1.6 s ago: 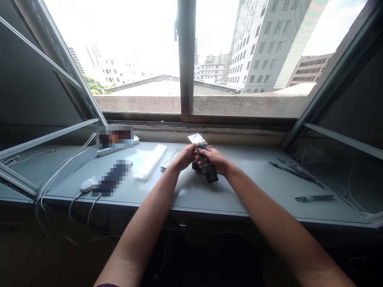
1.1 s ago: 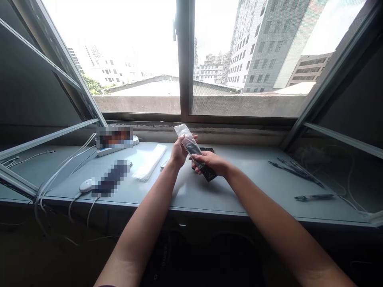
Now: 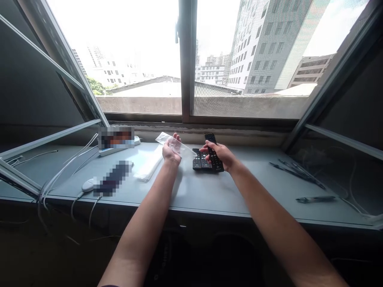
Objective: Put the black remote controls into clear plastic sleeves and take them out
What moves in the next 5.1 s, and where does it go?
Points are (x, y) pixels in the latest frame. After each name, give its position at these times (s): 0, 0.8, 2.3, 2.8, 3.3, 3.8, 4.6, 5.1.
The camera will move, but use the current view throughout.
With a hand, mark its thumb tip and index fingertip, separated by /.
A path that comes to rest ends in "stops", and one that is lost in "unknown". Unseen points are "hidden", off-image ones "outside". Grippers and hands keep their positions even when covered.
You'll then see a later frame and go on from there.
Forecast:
black remote control: (214, 152) (206, 181) (203, 172) (203, 163) (203, 155) (205, 151) stops
clear plastic sleeve: (175, 146) (186, 157) (154, 158) (151, 162) stops
left hand: (170, 139)/(172, 133) (182, 140)/(185, 133) (163, 147)/(154, 148) (180, 136)/(177, 137) (199, 137)/(196, 136) (189, 136)/(194, 143) (194, 144)/(196, 153) (195, 145)/(196, 154)
right hand: (206, 142)/(204, 147) (198, 184)/(189, 187) (191, 172)/(187, 174) (194, 151)/(191, 159) (203, 145)/(196, 152) (205, 145)/(197, 149) (205, 145)/(198, 148) (202, 146)/(197, 148)

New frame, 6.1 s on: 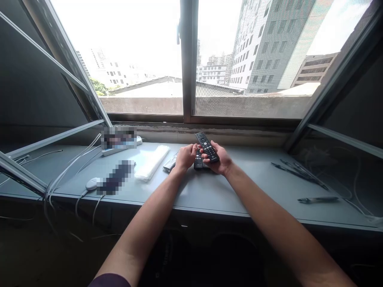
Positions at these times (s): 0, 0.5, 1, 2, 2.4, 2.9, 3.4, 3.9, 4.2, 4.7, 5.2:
black remote control: (207, 147) (208, 147) (206, 150) (211, 146) (208, 148) (202, 150) (202, 151) (194, 150) (191, 146) (192, 145) (194, 146)
left hand: (196, 145)/(198, 152) (196, 145)/(198, 153) (196, 145)/(198, 153) (196, 145)/(198, 152) (196, 145)/(199, 152) (191, 137)/(197, 146) (196, 138)/(192, 148) (187, 134)/(197, 142) (183, 132)/(195, 138) unknown
right hand: (210, 141)/(202, 144) (209, 142)/(202, 145) (205, 144)/(202, 145) (216, 140)/(209, 141) (211, 140)/(205, 143) (204, 144)/(199, 146) (205, 146)/(197, 147) (198, 155)/(193, 145) (196, 157)/(193, 140) (196, 153)/(194, 140) (196, 153)/(193, 142)

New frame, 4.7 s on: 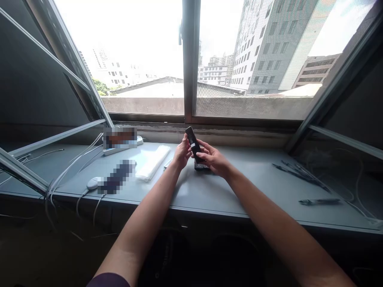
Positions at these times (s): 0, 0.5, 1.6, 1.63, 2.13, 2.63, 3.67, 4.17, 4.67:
black remote control: (194, 145) (196, 146) (190, 159) (190, 159) (188, 163) stops
black remote control: (168, 165) (168, 165) (168, 165) (168, 165) (174, 161) (184, 148) (191, 156) (193, 160) (196, 160)
clear plastic sleeve: (168, 165) (168, 165) (168, 165) (168, 165) (174, 161) (184, 147) (191, 156) (194, 161) (197, 161)
right hand: (197, 153)/(195, 141) (197, 153)/(194, 143) (187, 171)/(187, 167) (186, 172)/(187, 168) (186, 167)/(186, 166) (192, 153)/(192, 150) (192, 156)/(188, 163) (192, 156)/(188, 161) (191, 160)/(189, 161)

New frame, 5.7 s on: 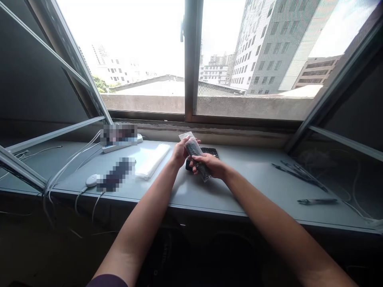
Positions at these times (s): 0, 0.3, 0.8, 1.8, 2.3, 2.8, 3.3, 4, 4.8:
black remote control: (199, 159) (201, 162) (202, 162) (205, 160) (210, 153) (205, 172) (206, 164) (205, 166) (208, 156)
clear plastic sleeve: (195, 153) (195, 150) (194, 146) (173, 140) (186, 146) (183, 152) (190, 143) (153, 157) (152, 159)
left hand: (189, 136)/(197, 140) (194, 139)/(200, 142) (194, 139)/(201, 142) (169, 136)/(173, 131) (183, 138)/(189, 136) (181, 140)/(186, 137) (190, 144)/(189, 141) (157, 149)/(155, 145) (197, 134)/(198, 143)
right hand: (192, 157)/(191, 158) (192, 157)/(192, 158) (192, 156)/(193, 158) (195, 155)/(194, 158) (203, 147)/(196, 148) (197, 173)/(189, 176) (197, 161)/(189, 162) (197, 166)/(188, 165) (201, 148)/(196, 152)

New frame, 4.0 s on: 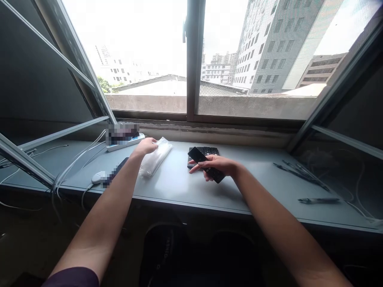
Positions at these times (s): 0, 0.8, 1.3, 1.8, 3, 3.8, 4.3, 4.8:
black remote control: (206, 164) (209, 155) (210, 147) (210, 144) (202, 145) (201, 147) (191, 141) (194, 140)
left hand: (160, 148)/(157, 144) (199, 133)/(199, 142) (193, 136)/(198, 138) (199, 139)/(203, 144) (195, 134)/(201, 138) (199, 137)/(203, 139) (185, 132)/(188, 133) (198, 137)/(198, 138)
right hand: (199, 164)/(190, 164) (202, 147)/(198, 151) (212, 142)/(202, 144) (212, 141)/(206, 140) (204, 145)/(200, 147) (199, 148)/(197, 149) stops

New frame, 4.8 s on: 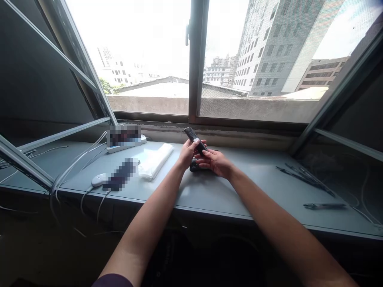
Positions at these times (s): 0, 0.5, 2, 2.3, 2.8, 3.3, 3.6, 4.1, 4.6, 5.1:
right hand: (202, 152)/(199, 152) (198, 156)/(201, 151) (208, 143)/(200, 149) (199, 152)/(201, 153) (199, 154)/(202, 155) (198, 156)/(201, 154) (200, 150)/(201, 153) (198, 154)/(199, 152) (200, 150)/(204, 152) (199, 150)/(202, 152)

